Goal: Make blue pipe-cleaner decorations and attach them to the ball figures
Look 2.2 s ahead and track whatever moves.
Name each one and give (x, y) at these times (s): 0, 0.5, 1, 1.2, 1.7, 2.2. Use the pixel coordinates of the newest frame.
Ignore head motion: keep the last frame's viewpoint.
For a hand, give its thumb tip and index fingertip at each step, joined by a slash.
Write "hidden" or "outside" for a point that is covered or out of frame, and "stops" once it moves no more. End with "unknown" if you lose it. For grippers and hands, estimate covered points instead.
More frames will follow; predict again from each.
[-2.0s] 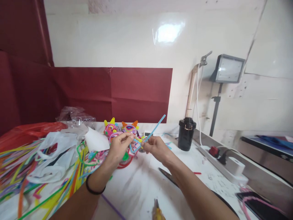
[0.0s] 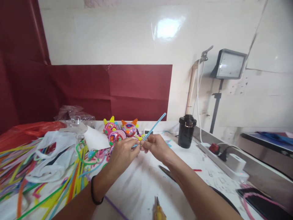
light blue pipe cleaner: (145, 139) (140, 138) (138, 137) (141, 138) (137, 163) (137, 167)
yellow hot glue gun: (160, 214) (160, 214) (160, 214) (160, 214) outside outside
left hand: (137, 145)/(140, 149) (135, 144)/(139, 145) (138, 141)/(138, 142) (140, 145)/(140, 145) (137, 168)/(136, 167) (137, 173)/(136, 176)
right hand: (139, 142)/(143, 149) (143, 141)/(141, 142) (155, 159)/(154, 162) (176, 211)/(169, 207) outside outside/(176, 213)

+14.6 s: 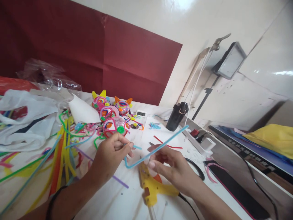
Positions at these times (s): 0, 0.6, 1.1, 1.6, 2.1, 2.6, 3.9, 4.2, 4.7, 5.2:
light blue pipe cleaner: (148, 155) (145, 148) (147, 151) (146, 153) (146, 152) (148, 149) stops
left hand: (133, 144)/(127, 147) (133, 145)/(128, 148) (133, 148)/(130, 150) (135, 149)/(131, 151) (135, 149)/(130, 151) (135, 150)/(130, 151) (139, 147)/(133, 145) (137, 144)/(133, 145) (135, 143)/(132, 143) (134, 142)/(133, 141)
right hand: (150, 162)/(149, 157) (147, 148)/(148, 153) (146, 149)/(146, 152) (145, 151)/(146, 151) (145, 150)/(147, 150) (146, 148)/(148, 149) (146, 149)/(147, 150) (147, 149)/(148, 149) (147, 148)/(148, 147) (148, 147)/(149, 146)

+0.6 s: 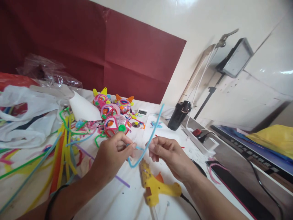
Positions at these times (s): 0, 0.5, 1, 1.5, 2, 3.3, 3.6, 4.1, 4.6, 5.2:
left hand: (135, 144)/(129, 147) (135, 147)/(131, 149) (136, 148)/(132, 150) (136, 148)/(132, 150) (136, 149)/(132, 150) (141, 146)/(134, 144) (139, 143)/(135, 144) (137, 142)/(134, 142) (136, 140)/(135, 140) (137, 142)/(137, 142)
right hand: (149, 148)/(151, 152) (148, 148)/(148, 151) (148, 150)/(148, 150) (148, 149)/(149, 150) (149, 147)/(150, 149) (148, 148)/(149, 150) (149, 149)/(150, 148) (149, 147)/(150, 147) stops

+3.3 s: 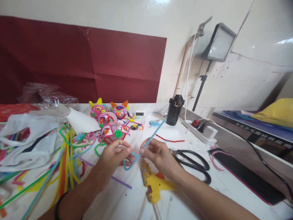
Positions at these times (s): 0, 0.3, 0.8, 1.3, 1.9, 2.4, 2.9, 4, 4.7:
left hand: (134, 148)/(129, 147) (132, 146)/(129, 148) (129, 145)/(128, 145) (128, 144)/(128, 143) (130, 145)/(131, 145) (131, 145)/(131, 146) (133, 147)/(129, 145) (138, 155)/(128, 143) (138, 155)/(128, 142)
right hand: (139, 149)/(142, 150) (140, 149)/(143, 149) (141, 148)/(144, 147) (141, 147)/(144, 146) (141, 146)/(145, 146) (142, 146)/(145, 146) (142, 147)/(145, 146) (140, 150)/(143, 148) (138, 156)/(142, 149)

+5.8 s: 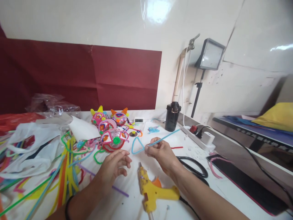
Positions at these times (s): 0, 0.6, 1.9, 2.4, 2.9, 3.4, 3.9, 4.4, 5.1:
light blue pipe cleaner: (147, 146) (141, 154) (142, 156) (143, 156) (144, 152) (142, 148) (143, 147) (144, 151) (146, 144)
left hand: (128, 152)/(128, 154) (127, 150)/(127, 154) (125, 151)/(125, 157) (125, 152)/(125, 156) (127, 151)/(127, 155) (130, 154)/(128, 166) (129, 154)/(129, 167) (131, 156)/(131, 170) (137, 161)/(136, 161)
right hand: (145, 149)/(152, 143) (139, 159)/(144, 151) (137, 160)/(144, 154) (137, 159)/(144, 154) (140, 155)/(148, 150) (138, 150)/(146, 146) (140, 148)/(147, 146) (140, 151)/(150, 151) (143, 146)/(152, 141)

